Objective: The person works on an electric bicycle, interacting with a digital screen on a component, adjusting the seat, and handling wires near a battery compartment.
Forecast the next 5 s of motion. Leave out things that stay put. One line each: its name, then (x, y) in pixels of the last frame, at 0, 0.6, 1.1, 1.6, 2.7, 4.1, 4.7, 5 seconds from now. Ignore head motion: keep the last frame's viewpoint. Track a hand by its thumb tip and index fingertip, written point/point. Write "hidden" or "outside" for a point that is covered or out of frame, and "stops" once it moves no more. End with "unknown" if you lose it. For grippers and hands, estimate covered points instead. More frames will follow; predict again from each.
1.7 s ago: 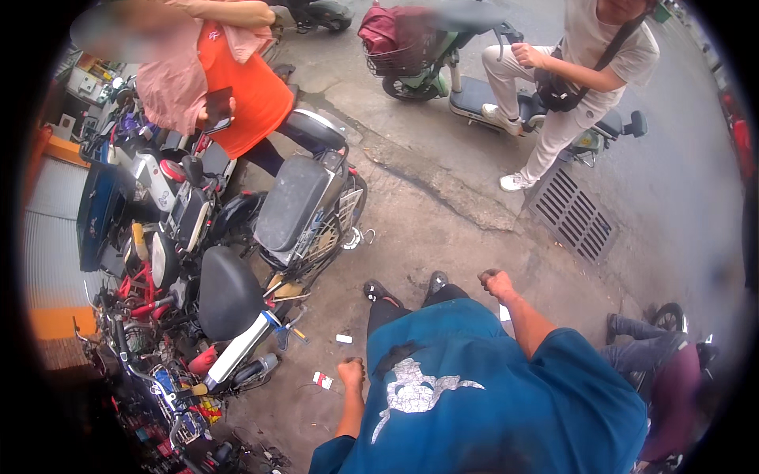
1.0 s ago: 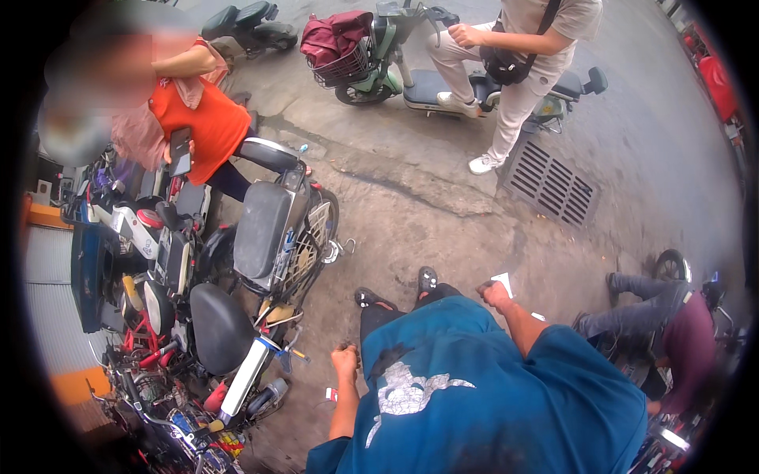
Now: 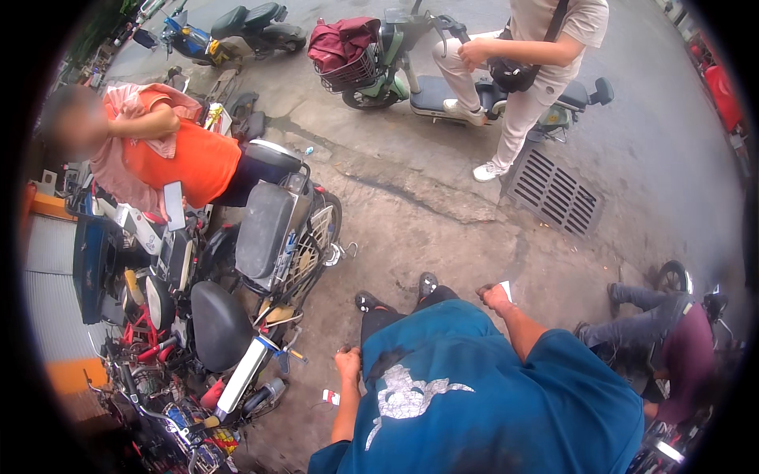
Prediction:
left hand: (357, 348)/(357, 347) (354, 348)/(351, 347) (355, 346)/(353, 345) (360, 345)/(355, 346) (358, 349)/(355, 348) (355, 350)/(351, 349) (355, 357)/(353, 358) (356, 362)/(355, 362)
right hand: (477, 290)/(480, 293) (473, 287)/(475, 289) (470, 288)/(473, 289) (477, 285)/(479, 287) (474, 285)/(477, 287) (472, 285)/(476, 289) (475, 281)/(477, 282) (477, 276)/(479, 277)

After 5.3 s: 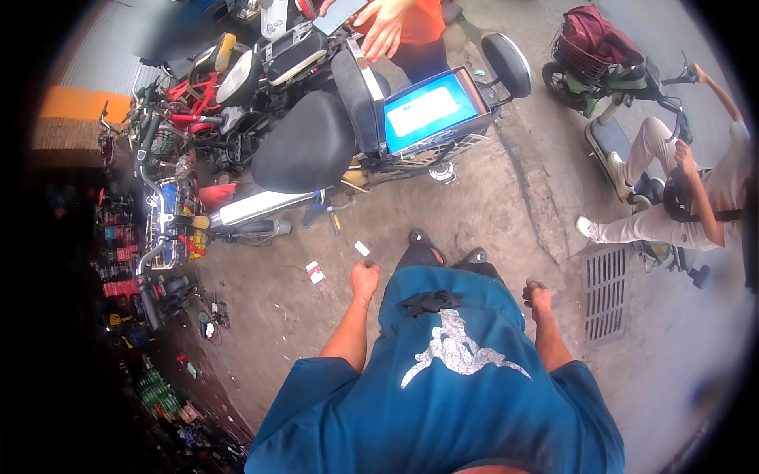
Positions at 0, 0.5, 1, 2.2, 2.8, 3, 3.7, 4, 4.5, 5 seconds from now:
grey hinged passenger seat pad: (357, 97) (357, 97) (357, 97) (354, 48) (350, 41) (352, 41) (353, 41) (348, 42) (345, 44) (346, 36)
left hand: (376, 267)/(374, 265) (325, 193)/(320, 188) (311, 172)/(306, 167) (373, 102)/(337, 76) (374, 99)/(343, 69) (374, 99)/(342, 70) (374, 99)/(340, 70) (375, 98)/(341, 69) (381, 101)/(346, 69) (375, 94)/(338, 65)
right hand: (528, 281)/(527, 283) (506, 251)/(506, 253) (488, 106)/(478, 112) (454, 122)/(472, 111) (456, 106)/(473, 109) (454, 105)/(472, 108) (482, 108)/(476, 90) (478, 99)/(468, 83) (477, 99)/(469, 87) (480, 126)/(485, 117)

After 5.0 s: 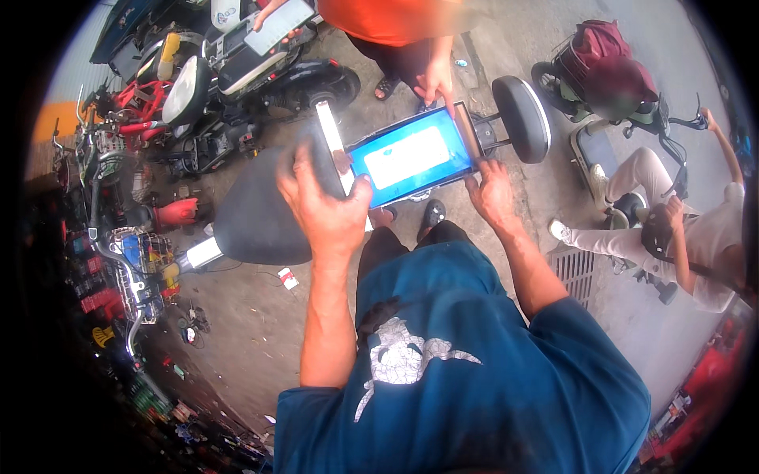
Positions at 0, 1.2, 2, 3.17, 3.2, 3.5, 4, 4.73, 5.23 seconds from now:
grey hinged passenger seat pad: (325, 152) (348, 142) (343, 137) (333, 143) (334, 142) (329, 143) (312, 155) (311, 153) (314, 160)
left hand: (361, 178)/(310, 139) (371, 171)/(322, 141) (364, 170)/(317, 137) (361, 174)/(318, 138) (361, 174)/(318, 138) (358, 173)/(316, 137) (351, 175)/(307, 139) (326, 169)/(292, 135) (338, 185)/(338, 158)
right hand: (473, 175)/(479, 162) (457, 169)/(470, 148) (455, 166)/(469, 145) (455, 172)/(470, 148) (456, 172)/(470, 148) (454, 172)/(470, 148) (446, 174)/(462, 152) (433, 170)/(438, 150) (439, 160)/(442, 148)

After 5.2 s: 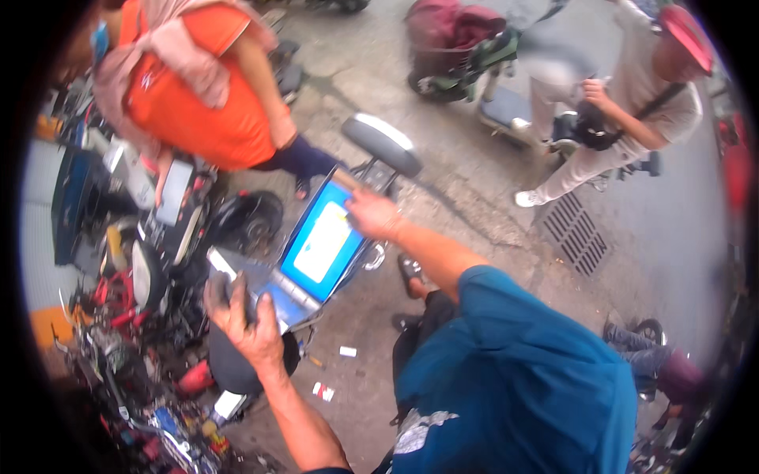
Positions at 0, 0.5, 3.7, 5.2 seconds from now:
grey hinged passenger seat pad: (243, 288) (235, 277) hidden (298, 303)
left hand: (260, 301)/(244, 280) (314, 318)/(260, 280) unknown
right hand: (353, 220)/(351, 207) (353, 209)/(356, 199) (323, 184)/(324, 157) (324, 171)/(320, 152)

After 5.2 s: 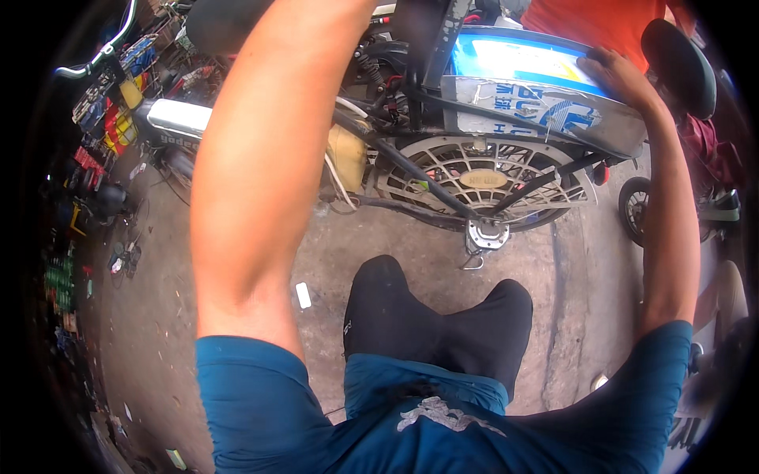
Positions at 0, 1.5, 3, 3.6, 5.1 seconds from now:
grey hinged passenger seat pad: (432, 36) outside stops

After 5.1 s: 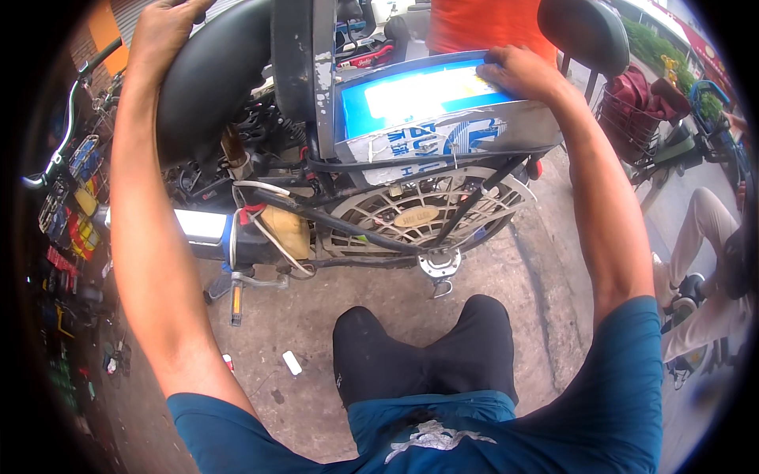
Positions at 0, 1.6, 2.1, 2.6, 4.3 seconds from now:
right hand: (483, 71)/(492, 64) (486, 79)/(480, 74) (475, 81)/(468, 69) (472, 81)/(466, 73) (495, 69)/(495, 64)

